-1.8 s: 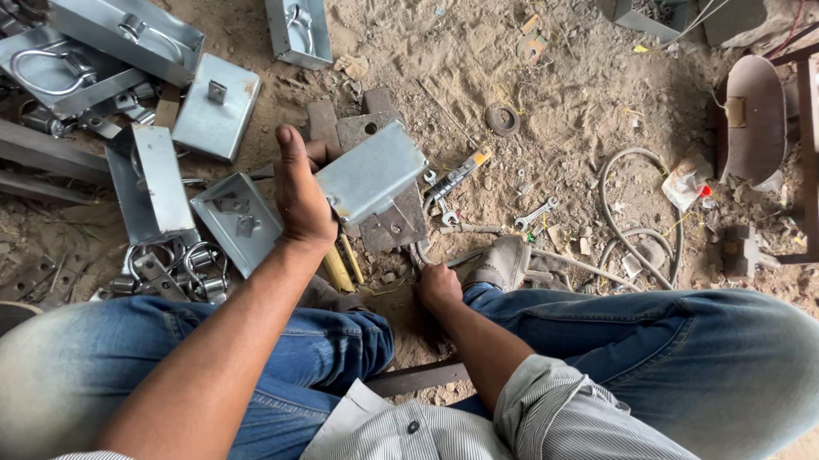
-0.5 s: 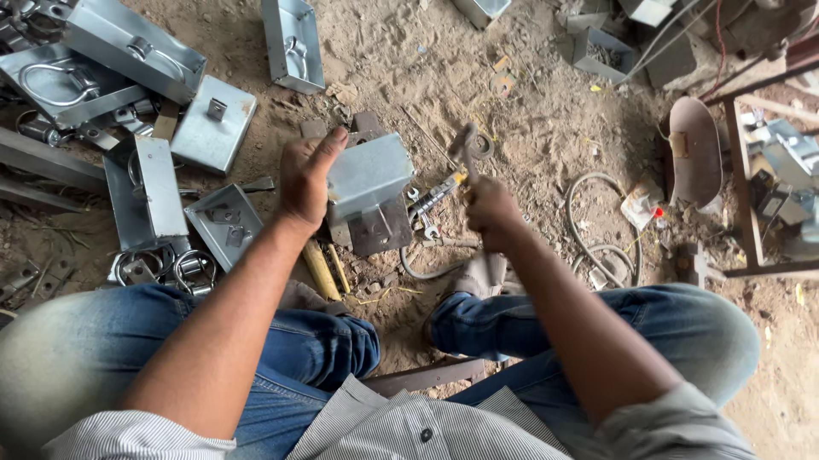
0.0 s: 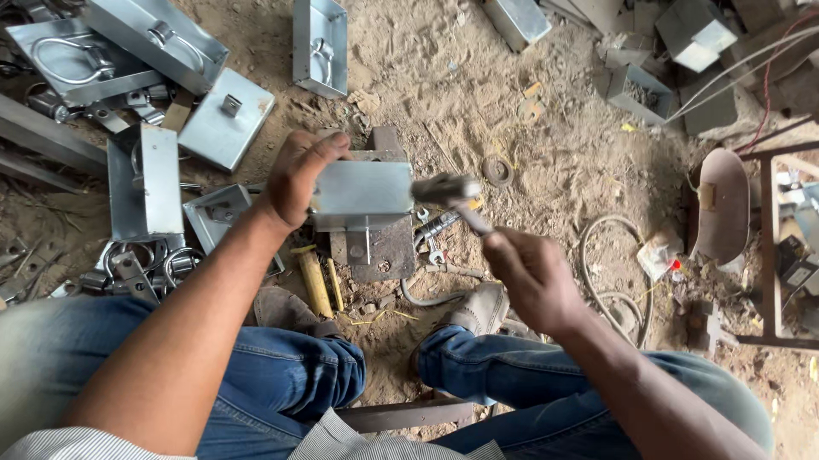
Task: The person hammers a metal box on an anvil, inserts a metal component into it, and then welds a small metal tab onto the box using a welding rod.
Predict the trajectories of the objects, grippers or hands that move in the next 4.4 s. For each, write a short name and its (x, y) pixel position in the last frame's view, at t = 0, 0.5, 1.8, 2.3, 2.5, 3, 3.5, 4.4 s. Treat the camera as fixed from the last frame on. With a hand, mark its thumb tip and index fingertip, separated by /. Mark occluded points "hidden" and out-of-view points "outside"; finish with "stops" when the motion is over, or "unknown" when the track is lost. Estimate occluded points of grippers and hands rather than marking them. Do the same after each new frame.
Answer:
galvanized metal box with ring latch: (362, 195) (361, 193) (362, 206) (363, 207) (365, 205) (370, 205) (398, 156) (401, 207)
ball-peen hammer: (476, 222) (477, 228) (528, 224) (487, 222) (473, 210) (518, 199) (496, 196) (535, 211)
left hand: (335, 139)/(345, 174) (336, 142)/(347, 178) (340, 150)/(350, 182) (340, 150)/(352, 187) (336, 145)/(350, 178) (315, 130)/(360, 184) (358, 144)/(381, 167) (394, 164)/(387, 192)
right hand: (508, 234)/(506, 270) (497, 252)/(493, 287) (531, 238)/(520, 281) (500, 238)/(494, 274) (493, 233)/(493, 272) (526, 226)/(512, 261) (511, 224)/(504, 262) (534, 219)/(517, 241)

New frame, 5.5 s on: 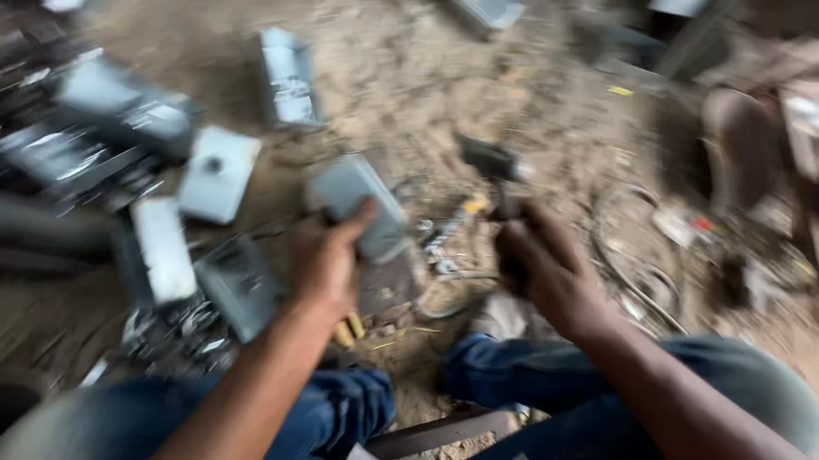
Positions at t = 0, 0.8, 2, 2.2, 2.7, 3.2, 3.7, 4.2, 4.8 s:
galvanized metal box with ring latch: (357, 207) (361, 195) (371, 192) (373, 193) (372, 188) (374, 192) stops
ball-peen hammer: (507, 204) (540, 245) (467, 228) (467, 227) (478, 221) (509, 216) (467, 232) (474, 227) (462, 242)
left hand: (363, 205)/(358, 197) (375, 197)/(369, 194) (379, 195)/(375, 202) (371, 197)/(370, 209) (371, 195)/(367, 210) (373, 199)/(371, 214) stops
right hand: (502, 242)/(492, 244) (542, 253)/(527, 265) (473, 241)/(486, 275) (477, 237)/(488, 271) (499, 231)/(504, 272) (516, 232)/(508, 266) (483, 239)/(494, 274) (491, 239)/(498, 277) (475, 248)/(484, 285)

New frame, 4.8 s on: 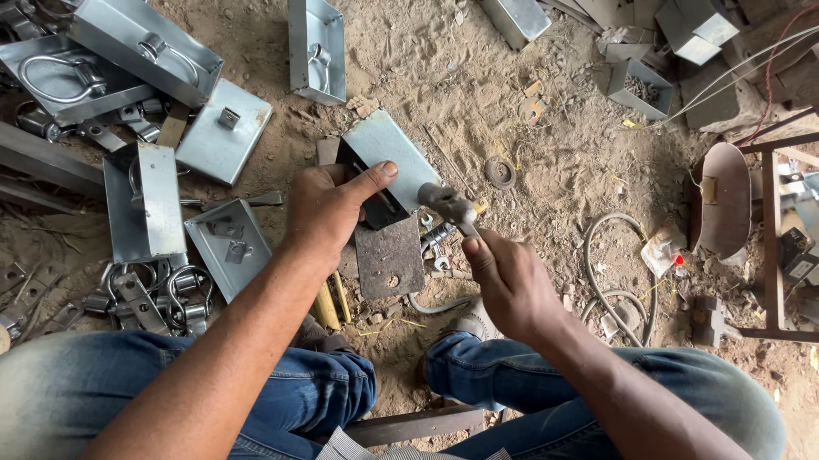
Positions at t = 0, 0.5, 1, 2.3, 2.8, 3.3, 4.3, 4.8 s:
galvanized metal box with ring latch: (389, 166) (391, 164) (390, 163) (385, 161) (388, 162) (381, 200) (371, 245) (378, 249)
ball-peen hammer: (467, 230) (482, 230) (467, 249) (478, 216) (502, 209) (507, 203) (473, 264) (511, 262)
left hand: (387, 171)/(381, 186) (387, 171)/(381, 185) (390, 170)/(383, 184) (385, 165)/(381, 177) (385, 167)/(380, 179) (375, 184)/(386, 199) (397, 234)/(374, 248) (400, 237)/(373, 250)
right hand: (480, 237)/(482, 277) (499, 246)/(494, 279) (473, 256)/(474, 288) (496, 231)/(490, 267) (503, 227)/(493, 259) (509, 218)/(507, 257) (487, 266)/(488, 294) (515, 270)/(504, 296)

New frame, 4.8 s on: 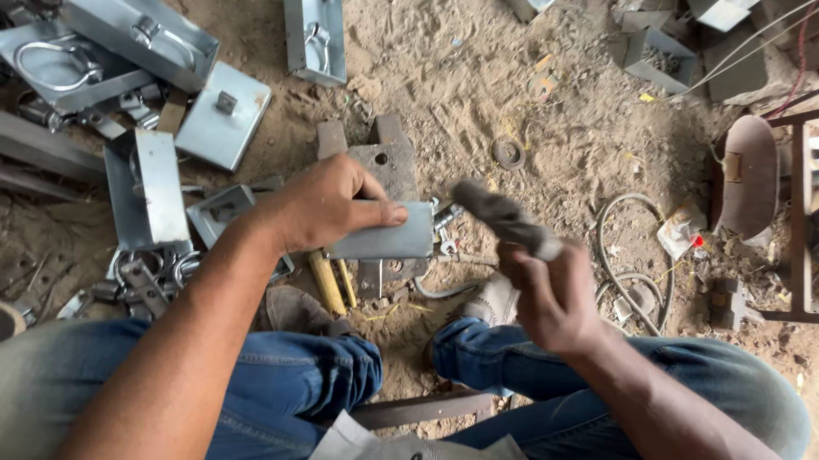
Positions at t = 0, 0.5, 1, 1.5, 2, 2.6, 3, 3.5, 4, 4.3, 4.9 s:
galvanized metal box with ring latch: (379, 231) (377, 230) (378, 225) (379, 223) (375, 228) (383, 222) (379, 228) (381, 239) (392, 218) (407, 181) (425, 236)
ball-peen hammer: (516, 243) (484, 225) (485, 230) (524, 268) (476, 243) (532, 226) (516, 229) (483, 226) (523, 201) (519, 234) (497, 243)
left hand: (401, 218)/(374, 232) (402, 222)/(380, 234) (404, 215)/(370, 234) (397, 212)/(383, 221) (399, 217)/(386, 224) (401, 216)/(381, 229) (404, 225)/(379, 238) (400, 227)/(394, 229) (404, 235)/(392, 225) (418, 266)/(420, 221) (416, 223)/(422, 203)
right hand: (519, 251)/(509, 278) (492, 237)/(494, 271) (502, 243)/(502, 277) (524, 270)/(522, 292) (497, 245)/(494, 269) (531, 231)/(520, 269) (515, 238)/(512, 277) (493, 229)/(496, 272) (527, 210)/(520, 252) (488, 219)/(492, 235) (446, 244)/(470, 224)

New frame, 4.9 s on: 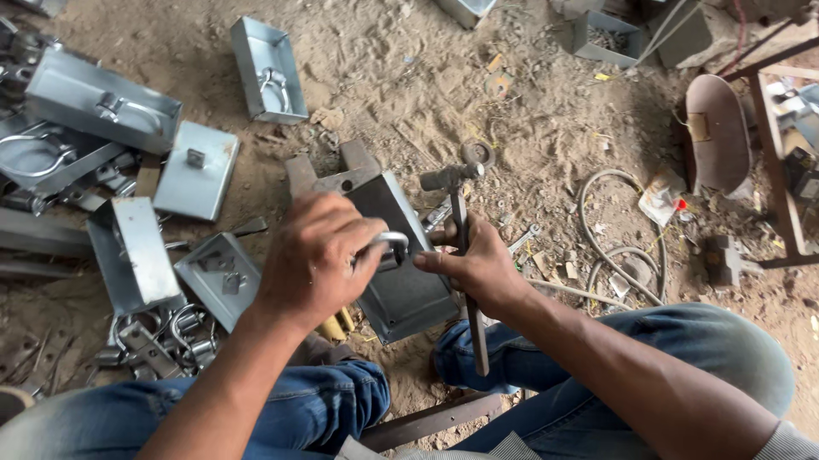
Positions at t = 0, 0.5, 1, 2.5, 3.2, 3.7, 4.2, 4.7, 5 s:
galvanized metal box with ring latch: (394, 256) (362, 241) (333, 222) (341, 230) (341, 228) (339, 227) (339, 228) (333, 227) (353, 214)
ball-peen hammer: (465, 249) (447, 247) (500, 265) (476, 253) (471, 245) (437, 228) (436, 230) (434, 229) (464, 231)
left hand: (382, 245)/(382, 226) (343, 229)/(339, 185) (347, 205)/(349, 191) (342, 208)/(356, 201) (344, 211)/(356, 202) (345, 209)/(355, 199) (346, 209)/(359, 200) (325, 222)/(276, 186) (342, 211)/(315, 199)
right hand: (416, 259)/(437, 236) (407, 287)/(418, 239) (497, 262)/(488, 262) (464, 250)/(467, 278) (462, 246)/(463, 269) (444, 234)/(451, 264) (439, 236)/(450, 264) (437, 237)/(451, 265) (462, 233)/(462, 263)

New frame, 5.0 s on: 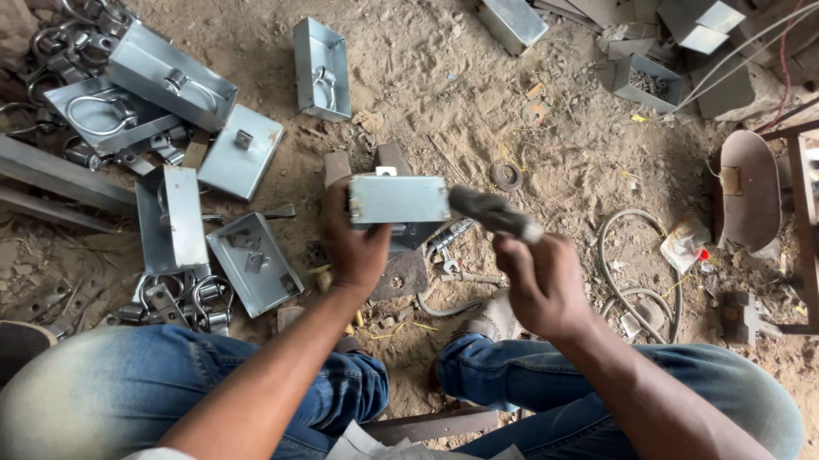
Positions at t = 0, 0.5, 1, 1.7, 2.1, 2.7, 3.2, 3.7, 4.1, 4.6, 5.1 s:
galvanized metal box with ring latch: (399, 207) (418, 197) (446, 208) (451, 210) (449, 210) (356, 216) (343, 221) stops
ball-peen hammer: (507, 235) (483, 248) (486, 254) (466, 228) (457, 208) (502, 199) (478, 266) (443, 256) (454, 245) (470, 239) (447, 234)
left hand: (389, 203)/(367, 188) (414, 201)/(383, 184) (435, 223)/(407, 189) (438, 230)/(409, 187) (438, 230)/(412, 188) (397, 206)/(400, 186) (380, 211)/(391, 192) (378, 219)/(394, 194) (374, 226)/(394, 194) stops
right hand: (507, 235)/(499, 266) (487, 256)/(486, 280) (475, 255)/(478, 271) (467, 231)/(471, 257) (453, 214)/(461, 243) (506, 207)/(496, 244) (477, 264)/(472, 276) (455, 252)/(453, 273) (455, 240)/(462, 273) (468, 243)/(469, 275) (451, 232)/(454, 265)

